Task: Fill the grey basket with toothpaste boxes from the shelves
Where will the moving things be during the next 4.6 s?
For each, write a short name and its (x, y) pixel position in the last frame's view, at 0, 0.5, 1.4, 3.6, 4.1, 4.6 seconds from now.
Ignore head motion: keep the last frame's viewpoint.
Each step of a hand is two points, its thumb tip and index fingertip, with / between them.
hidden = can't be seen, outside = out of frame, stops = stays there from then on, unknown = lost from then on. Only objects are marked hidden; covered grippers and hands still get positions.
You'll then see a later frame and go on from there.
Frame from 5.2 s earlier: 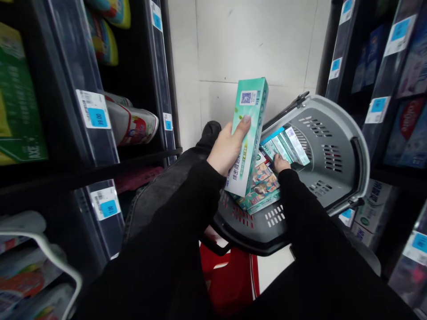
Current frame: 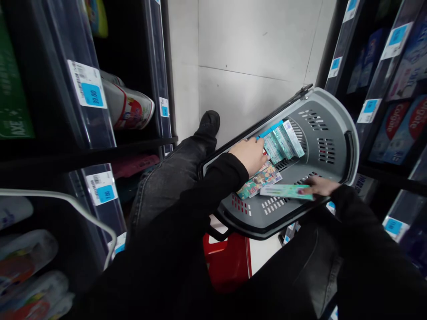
mint green toothpaste box with QR code: (288, 191) (292, 143) (294, 142) hidden hidden hidden
colorful illustrated toothpaste box: hidden hidden (255, 168) hidden hidden (272, 159)
colorful illustrated toothpaste box: (258, 180) (258, 180) (265, 181) hidden hidden (339, 202)
colorful illustrated toothpaste box: hidden hidden hidden (253, 180) (267, 167) (328, 113)
right hand: (299, 195)/(305, 193) (298, 162)/(305, 157) unknown

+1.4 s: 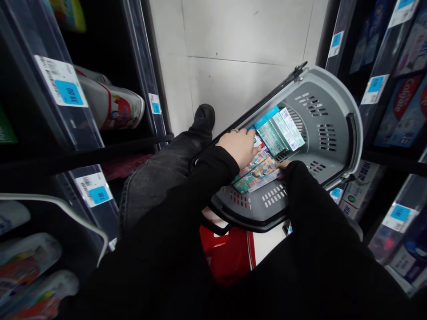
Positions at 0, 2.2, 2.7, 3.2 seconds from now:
colorful illustrated toothpaste box: (250, 161) hidden hidden (263, 151)
colorful illustrated toothpaste box: (258, 174) hidden hidden (329, 193)
colorful illustrated toothpaste box: hidden (252, 174) (263, 160) (317, 89)

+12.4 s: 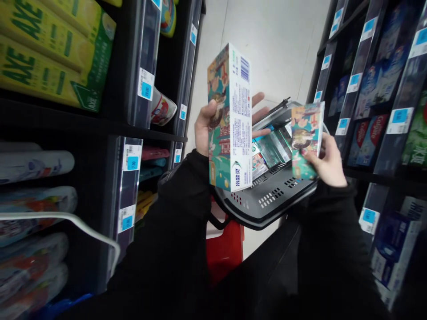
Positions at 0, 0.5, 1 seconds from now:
colorful illustrated toothpaste box: (230, 120) (230, 118) (280, 142)
colorful illustrated toothpaste box: (307, 140) (296, 136) (307, 140)
left hand: (216, 95)/(248, 96) (217, 96)/(249, 99) (280, 142)/(269, 134)
right hand: (298, 152)/(308, 133) (297, 141)/(310, 132) (276, 158)/(284, 142)

